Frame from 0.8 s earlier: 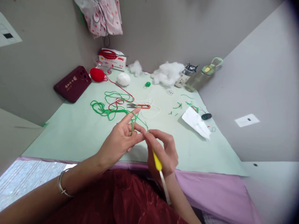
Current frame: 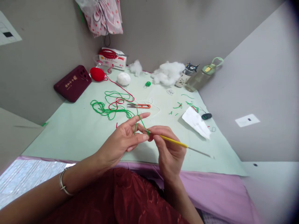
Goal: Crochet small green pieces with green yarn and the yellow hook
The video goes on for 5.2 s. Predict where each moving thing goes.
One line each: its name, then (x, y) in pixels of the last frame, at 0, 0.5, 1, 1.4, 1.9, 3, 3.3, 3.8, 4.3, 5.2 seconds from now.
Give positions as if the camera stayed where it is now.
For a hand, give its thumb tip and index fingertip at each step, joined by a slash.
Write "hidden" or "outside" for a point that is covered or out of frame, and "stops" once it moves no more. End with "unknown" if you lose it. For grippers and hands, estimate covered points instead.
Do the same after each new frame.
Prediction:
yellow crochet hook: (174, 141) (179, 136) (179, 138) (176, 149) (178, 132) (181, 138) (174, 142) (176, 137) (178, 152) (185, 137)
left hand: (151, 133)/(149, 113) (150, 133)/(148, 113) (149, 132)/(148, 113) (151, 132)/(151, 119) (151, 132)/(151, 119) (149, 131)/(150, 119) (150, 129)/(150, 119) (150, 131)/(151, 118) (148, 132)/(148, 116) (148, 131)/(152, 121)
right hand: (158, 134)/(154, 133) (162, 132)/(156, 131) (160, 133)/(156, 131) (159, 137)/(154, 132) (164, 130)/(158, 131) (162, 133)/(155, 132) (153, 135)/(147, 132) (160, 131)/(154, 130) (157, 141)/(150, 135) (167, 132)/(159, 131)

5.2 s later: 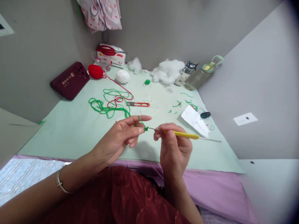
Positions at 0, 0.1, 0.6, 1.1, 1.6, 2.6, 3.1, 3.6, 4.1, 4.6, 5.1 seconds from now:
yellow crochet hook: (185, 135) (176, 136) (153, 163) (163, 157) (181, 131) (162, 153) (176, 139) (176, 132) (178, 137) (176, 141) (170, 152)
left hand: (148, 129)/(152, 119) (150, 130)/(152, 120) (149, 129)/(149, 117) (149, 128)/(152, 119) (147, 131)/(153, 121) (148, 129)/(152, 121) (149, 134)/(154, 123) (145, 126)/(148, 118) (142, 128)/(148, 121) (149, 133)/(149, 121) (148, 129)/(150, 122)
right hand: (166, 130)/(159, 129) (161, 129)/(154, 128) (149, 141)/(142, 135) (153, 136)/(147, 131) (164, 129)/(156, 129) (150, 135)/(145, 130) (160, 132)/(153, 131) (163, 127)/(157, 126) (161, 130)/(155, 127) (157, 132)/(152, 128) (151, 133)/(148, 130)

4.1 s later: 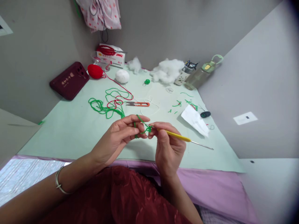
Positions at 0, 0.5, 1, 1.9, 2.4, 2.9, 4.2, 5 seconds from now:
yellow crochet hook: (178, 136) (175, 140) (169, 151) (174, 134) (174, 138) (176, 153) (167, 134) (170, 127)
green yarn crochet piece: (149, 129) (148, 131) (146, 129) (147, 130) (146, 130) (143, 131) (146, 131) (140, 131)
left hand: (141, 127)/(148, 120) (148, 132)/(148, 120) (147, 129)/(149, 121) (144, 126)/(148, 123) (146, 129)/(147, 120) (144, 129)/(144, 116) (145, 129)/(149, 122) (142, 130)/(149, 121)
right hand: (160, 129)/(154, 127) (156, 131)/(151, 128) (150, 133)/(147, 129) (155, 129)/(154, 128) (153, 131)/(152, 129) (150, 139)/(143, 134) (148, 129)/(146, 127) (162, 124)/(157, 125)

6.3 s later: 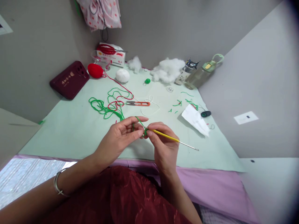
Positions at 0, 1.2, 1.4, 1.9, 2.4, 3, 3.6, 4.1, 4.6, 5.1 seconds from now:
yellow crochet hook: (166, 136) (167, 133) (167, 136) (164, 134) (164, 135) (175, 128) (150, 159) (169, 137) (177, 130) (175, 126)
left hand: (146, 131)/(148, 121) (148, 132)/(148, 119) (147, 130)/(147, 118) (146, 129)/(145, 118) (144, 126)/(145, 118) (144, 129)/(145, 117) (145, 128)/(145, 115) (145, 127)/(146, 116) (144, 126)/(147, 117) (146, 129)/(149, 117)
right hand: (146, 132)/(148, 130) (148, 128)/(150, 127) (148, 128)/(150, 128) (147, 127)/(150, 126) (147, 128)/(148, 126) (162, 128)/(155, 126) (147, 139)/(140, 132) (150, 133)/(144, 127) (162, 128)/(155, 127) (164, 126)/(156, 128)

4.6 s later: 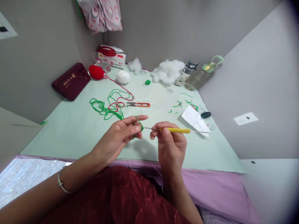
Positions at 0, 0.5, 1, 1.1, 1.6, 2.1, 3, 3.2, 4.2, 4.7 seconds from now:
yellow crochet hook: (177, 130) (175, 127) (150, 156) (169, 153) (161, 150) (170, 135) (174, 134) (167, 145) (154, 155) (156, 153)
right hand: (162, 128)/(155, 128) (164, 127)/(156, 128) (147, 138)/(139, 132) (154, 136)/(147, 130) (149, 134)/(143, 129) (155, 128)/(150, 127) (158, 130)/(151, 128) (149, 134)/(143, 128) (148, 138)/(142, 132) (148, 134)/(143, 128)

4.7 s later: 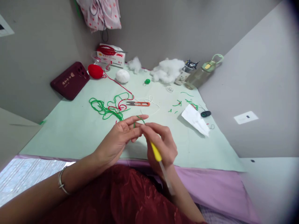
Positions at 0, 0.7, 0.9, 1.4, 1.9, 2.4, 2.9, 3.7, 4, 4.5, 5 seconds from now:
yellow crochet hook: (156, 152) (181, 129) (151, 157) (162, 152) (177, 127) (177, 128) (170, 151) (175, 132) (173, 127) (152, 154) (174, 139)
green yarn crochet piece: (143, 126) (144, 129) (142, 127) (144, 127) (144, 129) (144, 133) (145, 128) (145, 129) (144, 131) (143, 126) (147, 130)
left hand: (147, 127)/(149, 117) (145, 127)/(148, 119) (145, 127)/(144, 113) (146, 126)/(150, 119) (145, 127)/(149, 119) (144, 129)/(149, 120) (145, 126)/(148, 117) (146, 126)/(149, 117) (147, 126)/(149, 119) (146, 129)/(145, 114) (148, 129)/(149, 118)
right hand: (148, 133)/(143, 128) (166, 127)/(157, 127) (146, 138)/(139, 132) (152, 134)/(146, 128) (165, 126)/(157, 126) (165, 128)/(157, 131) (154, 136)/(147, 130) (160, 127)/(154, 126) (162, 127)/(155, 129) (146, 138)/(137, 131) (152, 133)/(146, 127)

